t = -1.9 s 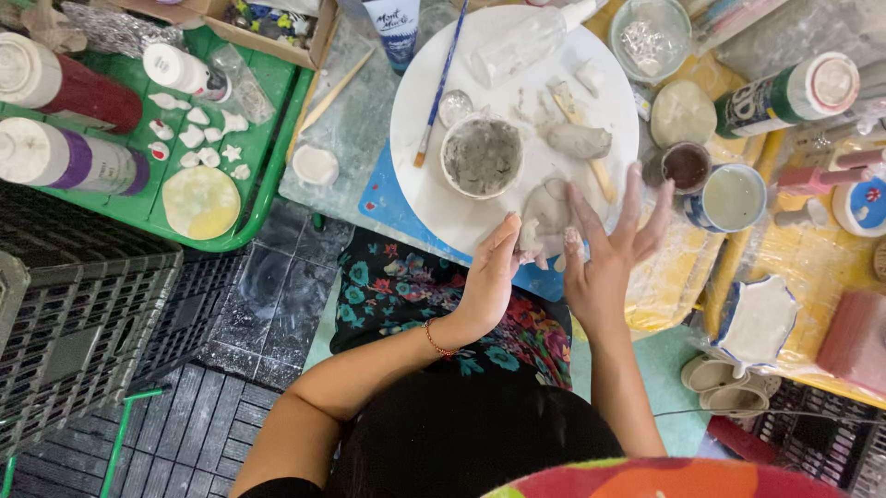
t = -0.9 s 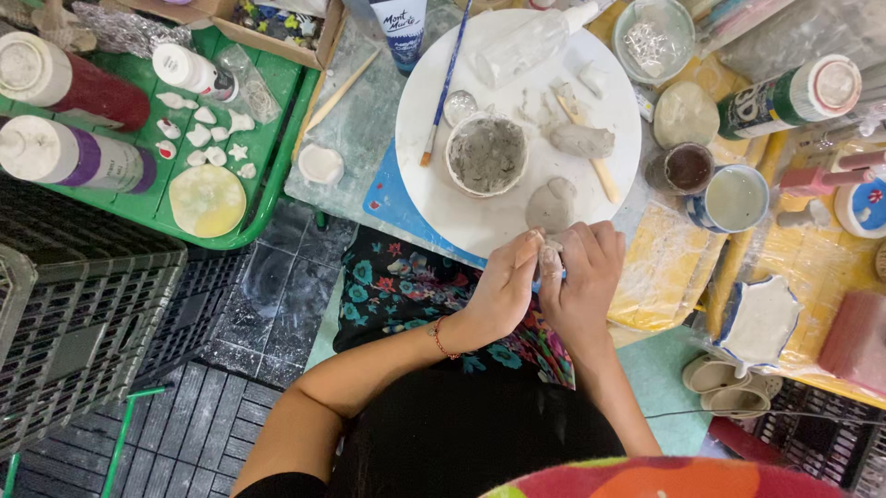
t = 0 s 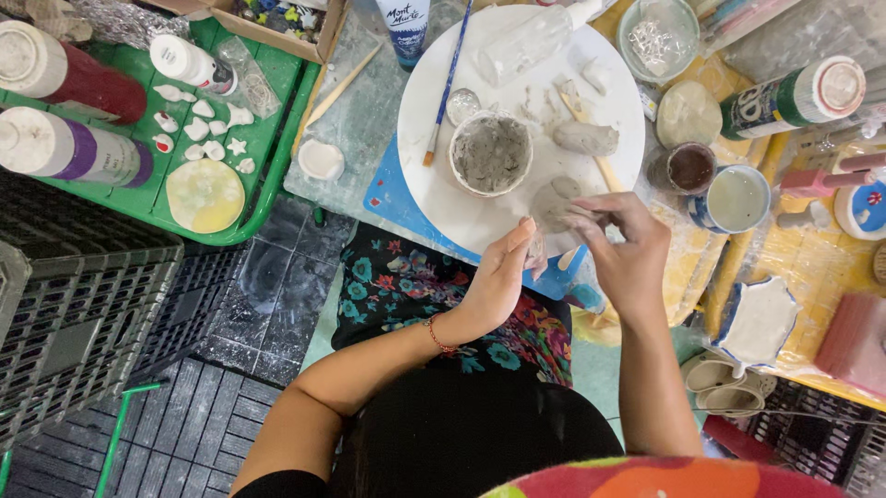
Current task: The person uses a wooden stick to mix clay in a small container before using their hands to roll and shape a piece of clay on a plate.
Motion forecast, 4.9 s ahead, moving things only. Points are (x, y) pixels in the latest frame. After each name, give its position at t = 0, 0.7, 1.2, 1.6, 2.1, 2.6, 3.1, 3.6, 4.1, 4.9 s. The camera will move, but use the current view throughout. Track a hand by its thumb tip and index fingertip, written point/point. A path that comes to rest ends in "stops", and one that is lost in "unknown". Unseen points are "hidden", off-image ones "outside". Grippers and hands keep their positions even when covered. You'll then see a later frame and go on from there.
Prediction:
small gray clay piece: (534, 245) (535, 246) (535, 245) (535, 245) (532, 247) (529, 248) (519, 246) stops
left hand: (527, 227)/(530, 258) (528, 227)/(528, 261) (527, 225)/(529, 259) (528, 225)/(529, 257) (525, 223)/(521, 256) (519, 222)/(518, 261) (507, 222)/(516, 257) stops
right hand: (577, 217)/(582, 201) (561, 199)/(547, 180) (579, 217)/(557, 179) (570, 236)/(561, 180) (568, 237)/(565, 181) (547, 248)/(553, 190) (555, 236)/(542, 186) (547, 246)/(542, 196) (553, 235)/(545, 202) (557, 244)/(564, 207)

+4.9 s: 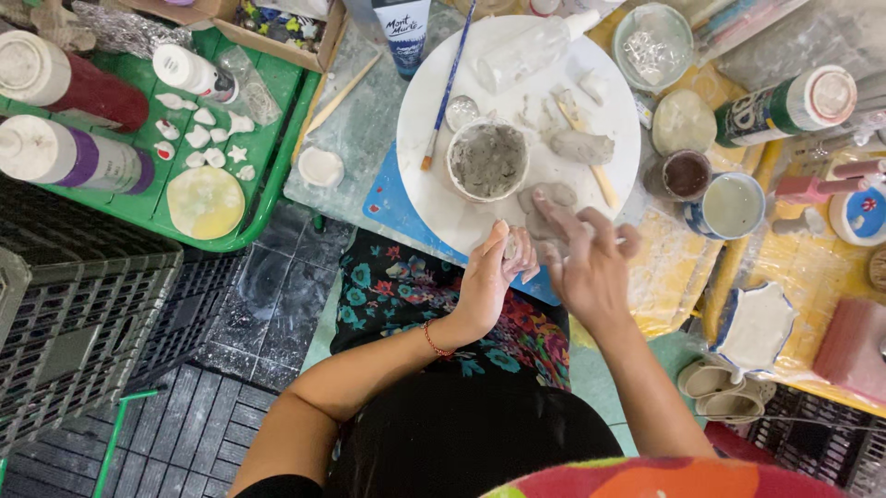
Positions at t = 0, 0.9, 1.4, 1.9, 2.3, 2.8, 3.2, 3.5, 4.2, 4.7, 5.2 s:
small gray clay piece: (512, 249) (514, 249) (533, 255) (562, 247) (545, 219) hidden hidden hidden hidden hidden hidden
left hand: (500, 224)/(509, 258) (500, 224)/(509, 258) (510, 239)/(533, 266) (490, 248)/(502, 232) (493, 234)/(510, 232) (495, 235)/(511, 231) (493, 236)/(510, 228) (494, 237)/(512, 231) (498, 241)/(511, 234) (497, 240)/(510, 232) (502, 240)/(518, 233)
right hand: (553, 249)/(559, 212) (550, 254)/(549, 219) (520, 275)/(536, 236) (565, 251)/(567, 237) (544, 220)/(546, 204) (541, 221)/(552, 205) (528, 250)/(529, 216) (525, 251)/(526, 219) (533, 221)/(539, 210) (538, 232)/(540, 212) (525, 253)/(535, 214)

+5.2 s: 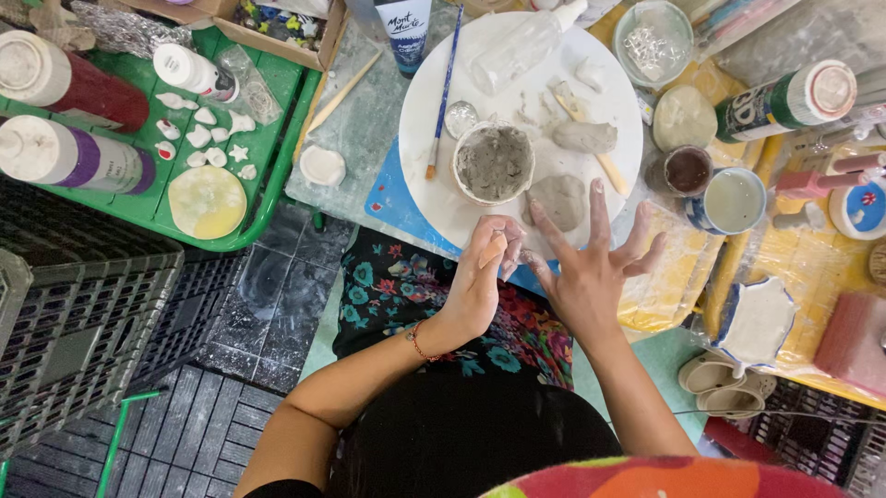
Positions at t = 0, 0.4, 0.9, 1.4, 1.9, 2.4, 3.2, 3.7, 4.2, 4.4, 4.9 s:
thick gray clay lump: (584, 137) (584, 137) (584, 137) (584, 137) (584, 137) (592, 184) (519, 288) (461, 218) (437, 186) stops
small gray clay coil: hidden hidden hidden hidden hidden hidden (596, 258) (614, 272) (591, 258) hidden hidden
left hand: (503, 242)/(519, 235) (498, 240)/(518, 238) (507, 240)/(527, 238) (508, 242)/(528, 239) (504, 243)/(522, 239) (477, 250)/(488, 239) (509, 258)/(503, 272) (479, 230)/(455, 205) (457, 205)/(420, 162) (463, 254)/(456, 182) (394, 230)/(489, 147)
right hand: (526, 254)/(536, 215) (528, 256)/(527, 221) (534, 257)/(533, 225) (536, 260)/(539, 227) (546, 258)/(559, 233) (589, 201)/(616, 177) (618, 253)/(606, 251) (652, 254)/(627, 265) (606, 234)/(594, 201) (544, 260)/(523, 201) (480, 259)/(472, 190)

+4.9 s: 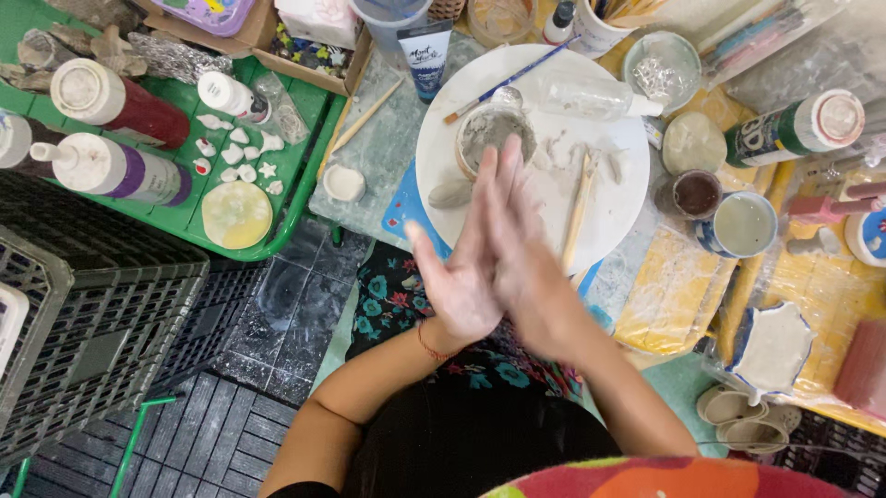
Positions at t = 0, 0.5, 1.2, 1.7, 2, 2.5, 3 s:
left hand: (410, 230)/(499, 158) (527, 263)/(508, 151) (523, 343)/(587, 218) (506, 255)/(577, 172) (570, 331)/(624, 224) (535, 229)/(616, 183) (523, 215)/(596, 187)
right hand: (489, 262)/(483, 196) (552, 263)/(535, 182) (651, 275)/(677, 166) (523, 271)/(617, 212) (663, 241)/(720, 159) (537, 244)/(628, 195) (669, 246)/(706, 167)

